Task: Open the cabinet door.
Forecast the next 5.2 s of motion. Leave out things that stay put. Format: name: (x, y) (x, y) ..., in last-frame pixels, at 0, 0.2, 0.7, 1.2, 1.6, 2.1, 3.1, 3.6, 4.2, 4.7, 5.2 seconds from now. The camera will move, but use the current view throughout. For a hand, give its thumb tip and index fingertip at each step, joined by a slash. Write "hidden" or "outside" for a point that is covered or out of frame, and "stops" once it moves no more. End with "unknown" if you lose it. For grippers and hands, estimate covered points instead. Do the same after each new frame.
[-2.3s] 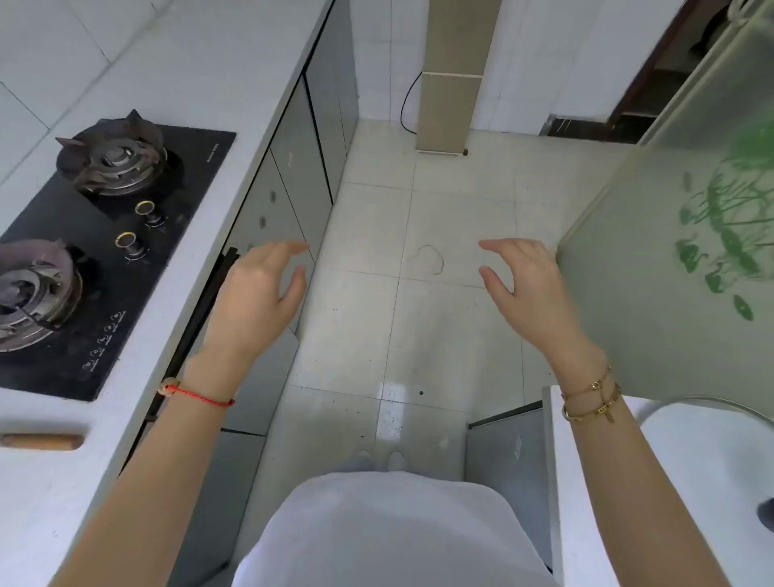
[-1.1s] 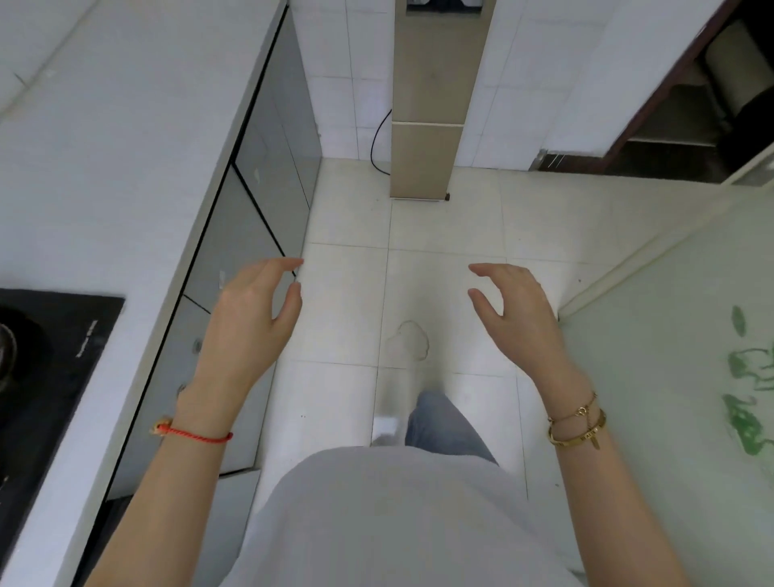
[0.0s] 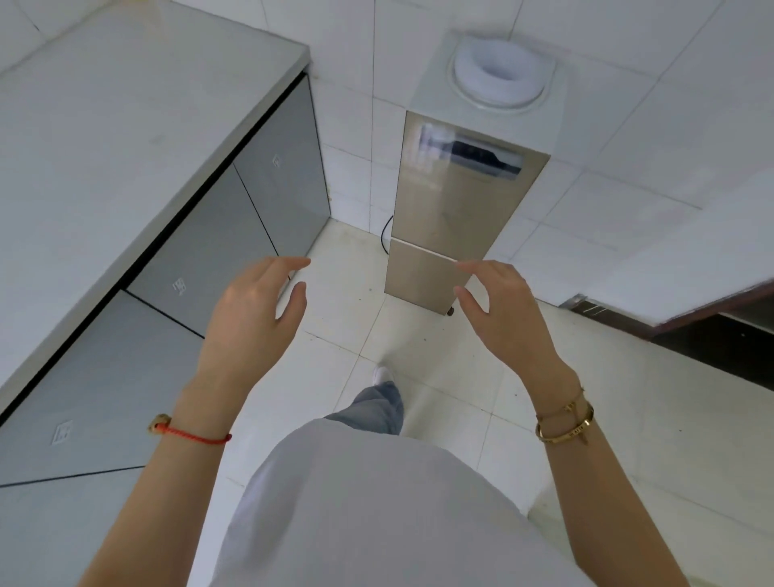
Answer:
grey cabinet door with black frame: (103, 387) (103, 387) (103, 387) (103, 387) (103, 387) (103, 387) (103, 387) (103, 387) (103, 387) (130, 380) (147, 381)
left hand: (297, 287)/(303, 266) (313, 212)/(316, 196) (291, 154)/(287, 142) (271, 157)/(253, 148) (195, 209)/(172, 201) (68, 241)/(48, 233) (139, 314)/(126, 309) (149, 327)/(133, 321) (113, 305)/(90, 300) (127, 312)/(104, 301) (172, 315)/(133, 325)
right hand: (460, 290)/(460, 268) (456, 210)/(453, 191) (392, 123)/(380, 114) (333, 100)/(315, 98) (247, 127)/(229, 128) (144, 149)/(124, 147) (186, 234)/(171, 232) (173, 275)/(155, 269) (146, 283)/(124, 271) (148, 289)/(123, 275) (162, 300)/(133, 291)

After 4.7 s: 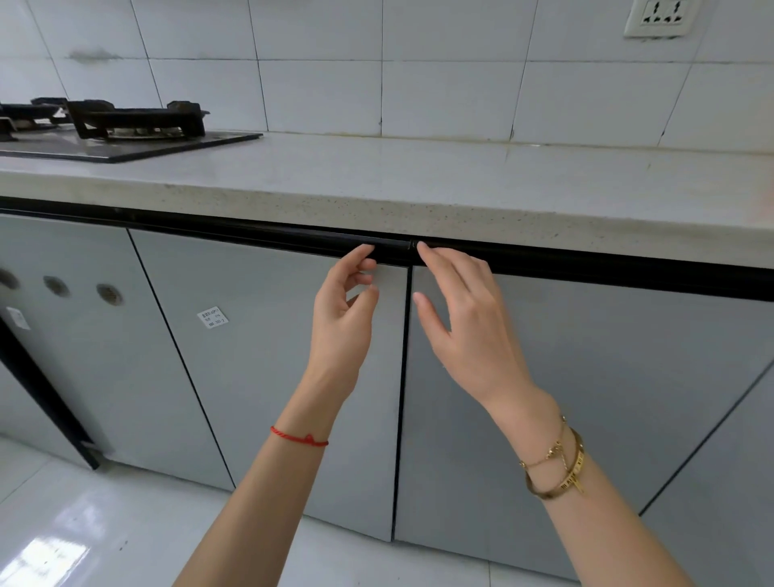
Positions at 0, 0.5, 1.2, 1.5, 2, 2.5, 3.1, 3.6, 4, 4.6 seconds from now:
grey cabinet door with black frame: (290, 375) (278, 398) (154, 443) (96, 517) outside outside outside outside stops
left hand: (368, 291)/(372, 247) (387, 354)/(339, 293) (182, 482)/(117, 438) (2, 548)/outside outside outside outside outside (178, 414)/(166, 370) (399, 334)/(388, 297)
right hand: (421, 291)/(427, 244) (406, 317)/(401, 259) (176, 478)/(134, 387) outside outside outside outside outside (212, 365)/(211, 305) (423, 300)/(437, 251)

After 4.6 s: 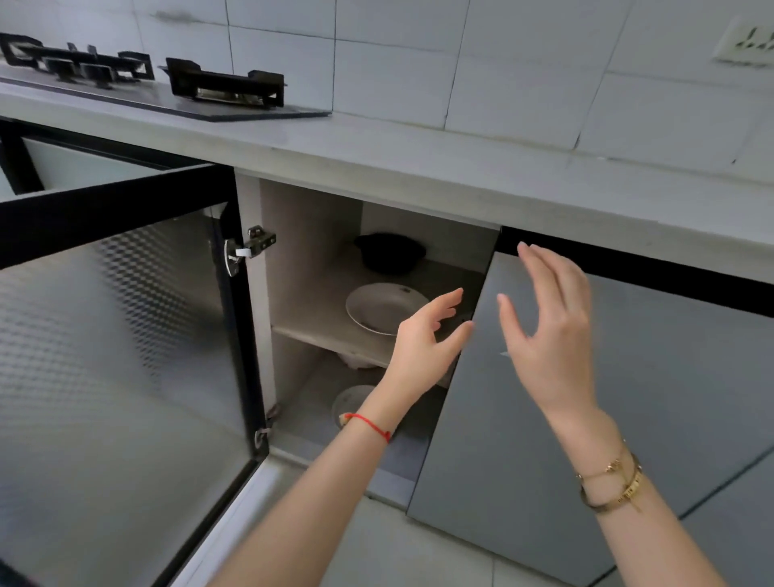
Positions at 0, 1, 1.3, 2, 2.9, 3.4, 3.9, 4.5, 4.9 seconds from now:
grey cabinet door with black frame: (593, 418) (591, 480) (564, 548) outside outside outside outside outside outside
left hand: (473, 321)/(462, 286) (497, 395)/(500, 358) (525, 465)/(535, 413) outside outside unknown
right hand: (509, 291)/(530, 246) (533, 355)/(570, 296) (569, 420)/(628, 356) outside unknown

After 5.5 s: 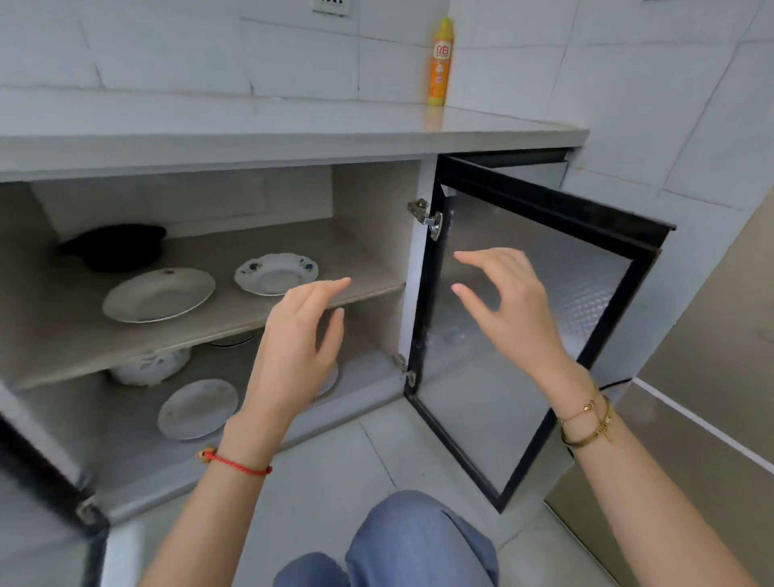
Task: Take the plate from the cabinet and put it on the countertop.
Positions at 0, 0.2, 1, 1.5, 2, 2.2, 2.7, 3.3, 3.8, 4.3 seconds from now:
white plate with red flowers: (158, 294) (158, 294) (158, 294) (158, 294) (157, 294) (158, 297) (159, 314) (76, 225) outside outside
left hand: (336, 314)/(345, 281) (234, 336)/(241, 301) (78, 312)/(70, 295) (95, 305)/(78, 296) (106, 314)/(100, 311) (104, 318)/(98, 312) (97, 339)/(87, 327) outside unknown
right hand: (459, 285)/(460, 258) (375, 302)/(372, 275) (212, 280)/(216, 268) (196, 281)/(210, 281) (198, 282)/(203, 288) (203, 287)/(204, 288) (214, 305)/(214, 302) (212, 226)/(212, 223) outside outside

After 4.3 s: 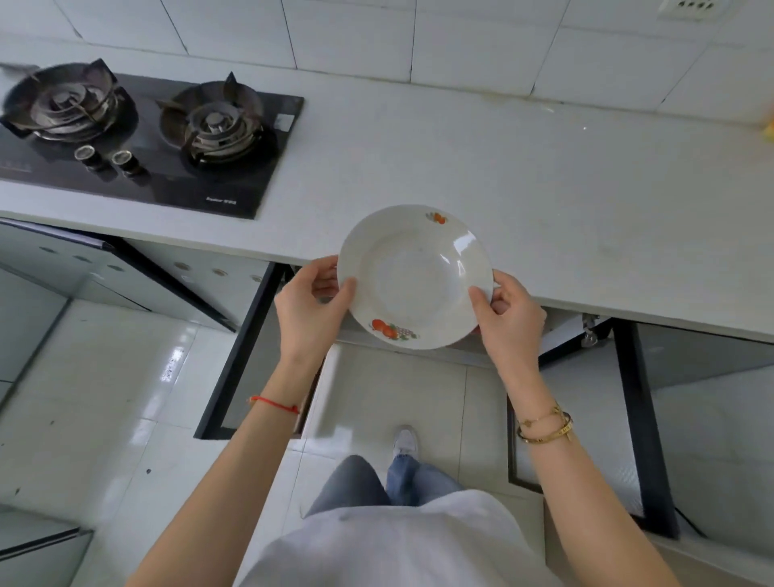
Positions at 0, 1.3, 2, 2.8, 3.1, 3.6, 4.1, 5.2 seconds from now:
white plate with red flowers: (415, 277) (383, 97) (376, 97) stops
left hand: (349, 279)/(342, 260) (345, 94)/(341, 87) (343, 92)/(338, 87) (335, 88)/(331, 81) (336, 85)/(334, 76) (339, 133)/(342, 121) (376, 283)/(378, 262) (339, 486)/(346, 454)
right hand: (476, 289)/(478, 274) (421, 102)/(423, 101) (406, 98)/(408, 95) (418, 101)/(428, 95) (429, 108)/(438, 97) (457, 156)/(466, 139) (514, 312)/(520, 288) (528, 524)/(540, 489)

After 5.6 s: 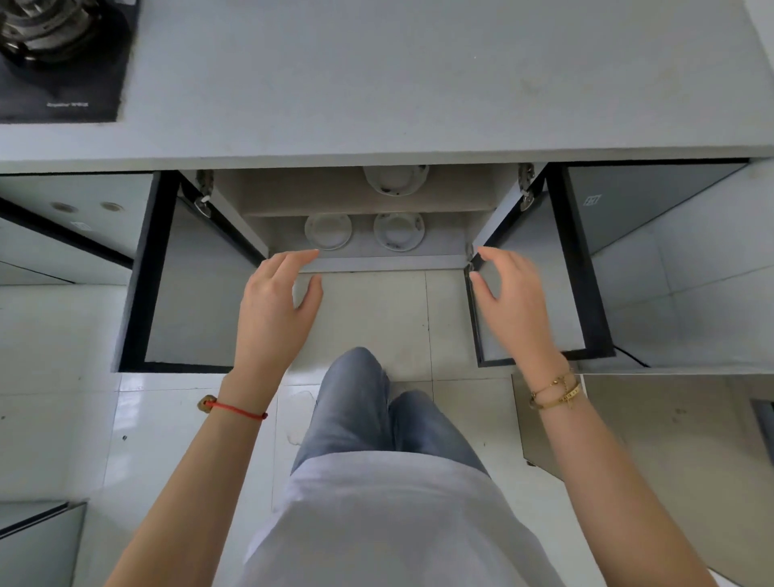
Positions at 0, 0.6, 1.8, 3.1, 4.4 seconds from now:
scalloped plate with blue flowers: (395, 177) (395, 177) (396, 173) (398, 237) outside
left hand: (313, 277)/(313, 254) (352, 215)/(351, 207) (373, 178)/(370, 175) (362, 263)/(358, 254) (316, 12)/outside
right hand: (477, 273)/(482, 249) (435, 211)/(439, 200) (420, 173)/(421, 175) (438, 254)/(436, 242) (440, 19)/(438, 1)

